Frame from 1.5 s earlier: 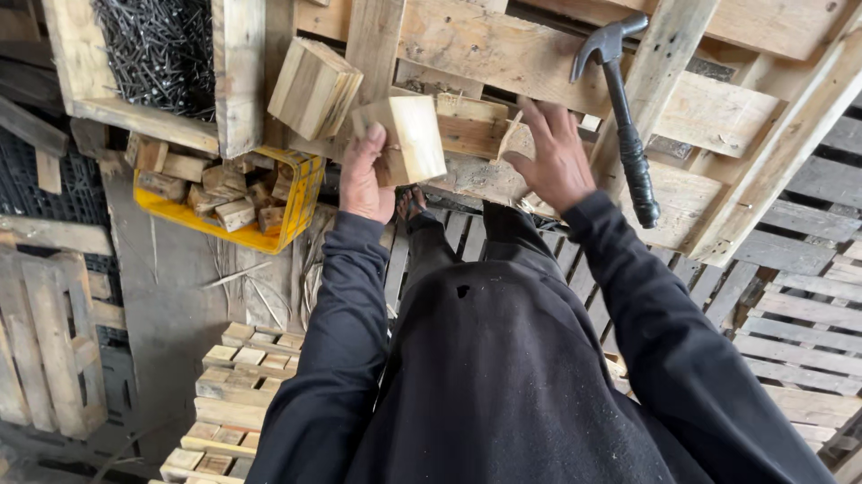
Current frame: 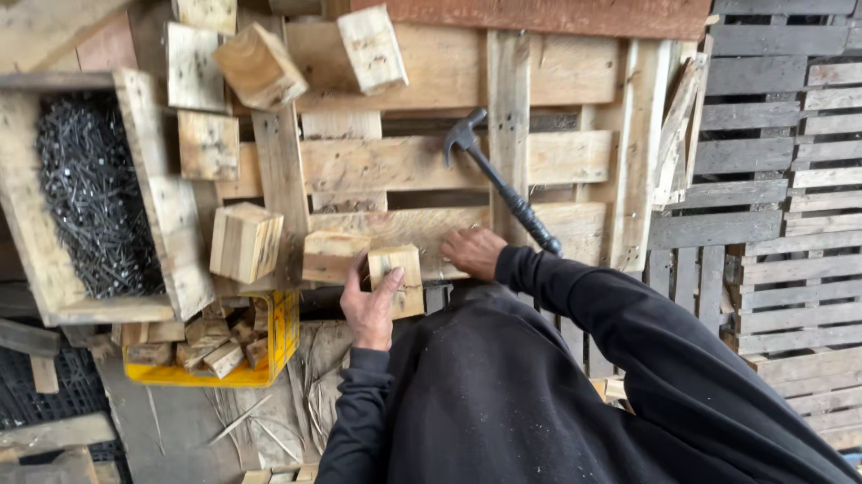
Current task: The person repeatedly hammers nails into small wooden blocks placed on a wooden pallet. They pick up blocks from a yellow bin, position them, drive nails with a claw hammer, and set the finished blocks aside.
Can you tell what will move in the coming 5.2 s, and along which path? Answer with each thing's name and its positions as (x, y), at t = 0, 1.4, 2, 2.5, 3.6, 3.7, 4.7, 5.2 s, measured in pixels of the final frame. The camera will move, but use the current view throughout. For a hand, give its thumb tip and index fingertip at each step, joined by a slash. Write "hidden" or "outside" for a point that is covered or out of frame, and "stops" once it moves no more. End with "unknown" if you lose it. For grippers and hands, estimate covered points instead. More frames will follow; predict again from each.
claw hammer with black grip: (501, 181) (501, 181) (490, 185) (404, 321) (413, 318) (411, 321) (405, 324) (398, 327)
pale wooden block with nails: (396, 280) (391, 206) (343, 250) (253, 282) (335, 243) stops
left hand: (398, 271)/(372, 247) (434, 238)/(353, 220) (309, 270)/(322, 248) (227, 319)/(258, 293) (361, 270)/(295, 247) (360, 267)/(294, 245) (370, 263)/(297, 254) (373, 263)/(294, 257)

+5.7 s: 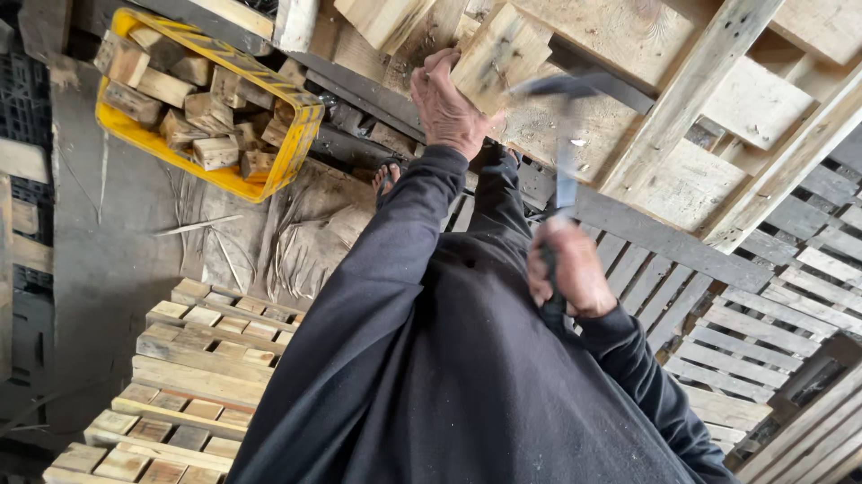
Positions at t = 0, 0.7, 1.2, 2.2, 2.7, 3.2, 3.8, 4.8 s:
claw hammer with black grip: (564, 186) (668, 237) (704, 238) outside outside (746, 241) (551, 167) (495, 211)
pale wooden block with nails: (501, 58) (505, 52) (507, 48) (515, 45) (513, 52) (509, 56) (509, 58) (403, 127)
left hand: (515, 107)/(456, 52) (520, 108)/(458, 52) (518, 102)/(459, 47) (518, 90)/(467, 49) (520, 98)/(464, 53) (510, 101)/(457, 57) (515, 105)/(461, 62) (393, 159)/(400, 136)
right hand: (581, 215)/(553, 239) (588, 236)/(586, 224) (596, 221)/(596, 205) (770, 342)/(779, 280) (849, 359)/(828, 251) (679, 308)/(666, 289) (552, 206)/(552, 208) (522, 251)/(535, 244)

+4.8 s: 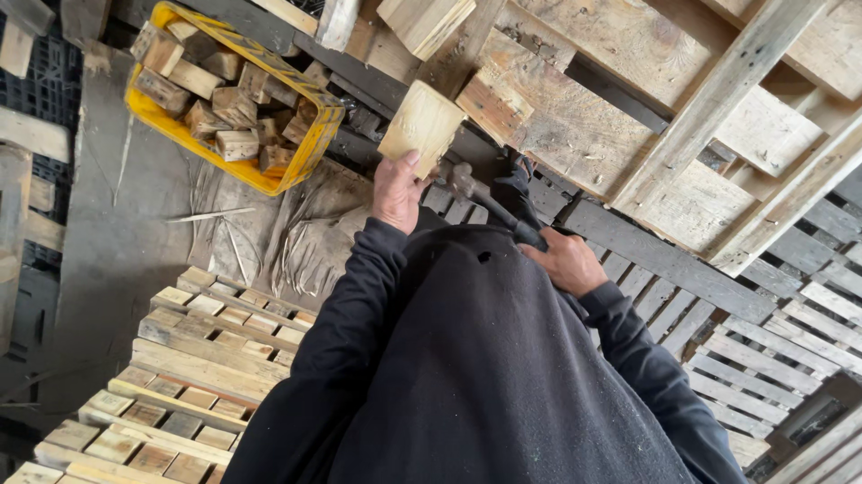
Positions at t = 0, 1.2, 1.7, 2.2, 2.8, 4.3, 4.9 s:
claw hammer with black grip: (501, 214) (813, 308) outside outside outside (563, 198) (575, 209)
pale wooden block with nails: (422, 128) (519, 96) (524, 92) (529, 88) (534, 85) (531, 89) (507, 86)
left hand: (410, 156)/(418, 137) (510, 143)/(484, 73) (518, 143)/(486, 73) (519, 138)/(489, 70) (526, 133)/(493, 74) (525, 134)/(494, 77) (517, 135)/(478, 85)
right hand: (524, 253)/(537, 247) (829, 357)/(799, 321) (842, 327)/(840, 288) (799, 294)/(757, 252) (828, 363)/(770, 272) (552, 231)/(549, 236) (562, 244)/(551, 252)

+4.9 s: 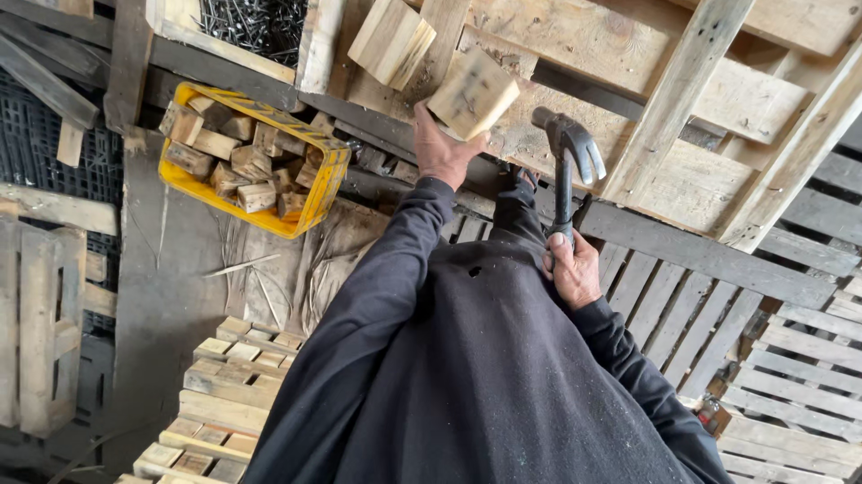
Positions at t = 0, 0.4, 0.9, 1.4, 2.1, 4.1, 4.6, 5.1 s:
claw hammer with black grip: (563, 199) (543, 190) (559, 189) (546, 190) (536, 199) (563, 141) (596, 172) (848, 295)
pale wooden block with nails: (473, 94) (459, 81) (486, 99) (488, 87) (494, 84) (502, 81) (510, 84) (515, 76)
left hand: (492, 137)/(446, 98) (458, 108)/(422, 100) (430, 87)/(478, 123) (488, 128)/(475, 69) (497, 90)/(489, 76) (507, 126)/(469, 72) (505, 135)/(470, 72) (511, 128)/(474, 66)
right hand: (556, 235)/(549, 245) (541, 217)/(540, 233) (550, 221)/(549, 233) (541, 226)/(541, 238) (533, 226)/(534, 226) (581, 167)/(579, 181) (586, 193)/(587, 189) (704, 239)/(667, 191)

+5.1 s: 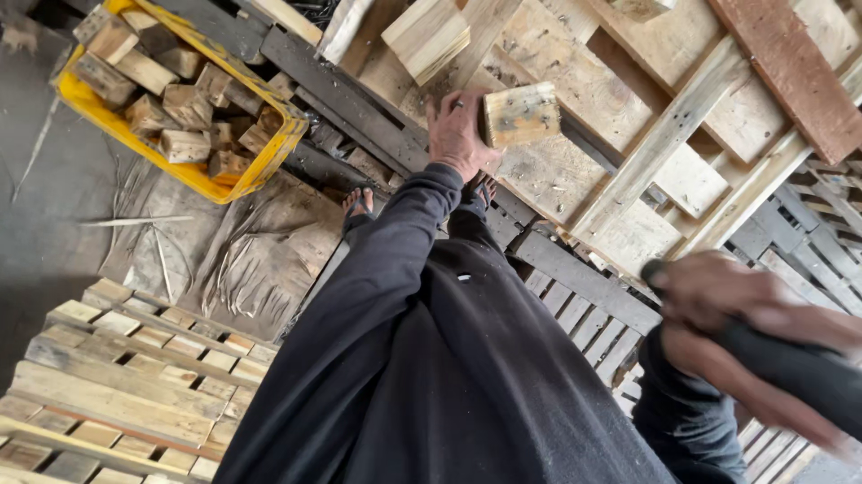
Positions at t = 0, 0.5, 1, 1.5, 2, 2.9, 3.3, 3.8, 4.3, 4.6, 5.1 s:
claw hammer with black grip: (795, 370) (768, 280) (587, 191) (556, 231) (707, 301) (743, 284) (588, 194) (561, 214) (568, 229) (663, 232) (578, 204)
pale wooden block with nails: (520, 114) (522, 115) (515, 116) (512, 123) (501, 130) (516, 123) (510, 124) (512, 128) (516, 130) (513, 125) (501, 116)
left hand: (503, 159)/(486, 93) (507, 153)/(493, 92) (503, 157)/(478, 83) (495, 161)/(497, 92) (485, 167)/(484, 102) (496, 165)/(496, 106) (499, 173)/(494, 108) (498, 171)/(492, 108) (508, 175)/(488, 93) (516, 173)/(483, 107) (516, 175)/(489, 129)
right hand: (693, 306)/(663, 258) (678, 295)/(658, 255) (575, 242)/(561, 242) (543, 274)/(529, 277) (645, 287)/(625, 266) (686, 297)/(661, 281) (582, 237)/(578, 245) (558, 243)/(553, 257) (555, 264)/(537, 277) (619, 282)/(593, 275) (573, 253)/(557, 259)

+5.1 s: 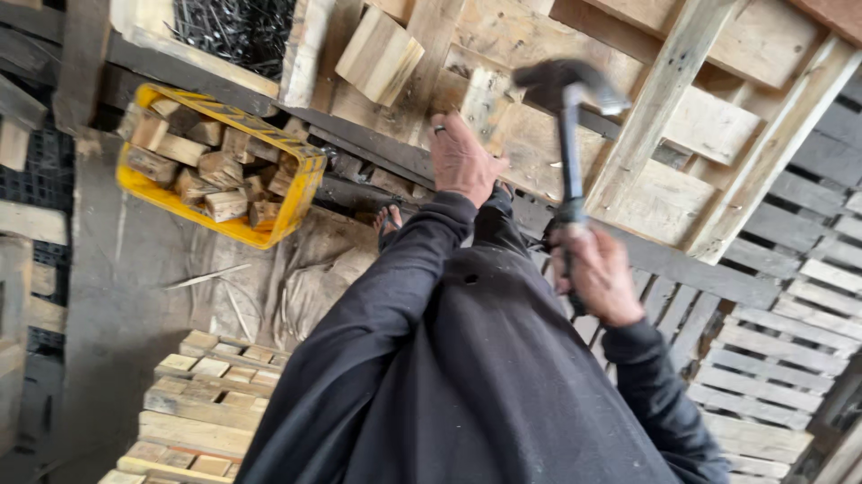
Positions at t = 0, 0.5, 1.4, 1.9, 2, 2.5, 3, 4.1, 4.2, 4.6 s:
claw hammer with black grip: (571, 175) (578, 183) (538, 180) (504, 252) (514, 250) (566, 154) (553, 148) (554, 162) (551, 161) (549, 157)
pale wooden block with nails: (474, 102) (484, 105) (471, 93) (470, 108) (465, 106) (458, 122) (452, 114) (643, 251) (639, 250) (674, 244)
left hand: (507, 158)/(464, 119) (511, 150)/(462, 113) (506, 151)/(461, 118) (481, 155)/(428, 111) (470, 151)/(422, 111) (457, 157)/(408, 117) (454, 152)/(393, 105) (597, 261)/(638, 222) (595, 260)/(636, 224) (605, 235)/(635, 178)
right hand: (576, 229)/(562, 238) (585, 220)/(580, 234) (534, 213)/(533, 222) (483, 285)/(480, 292) (490, 281)/(491, 285) (554, 209)/(574, 182) (552, 217)/(567, 191) (543, 223)/(564, 195) (540, 223)/(562, 193) (546, 212)/(563, 189)

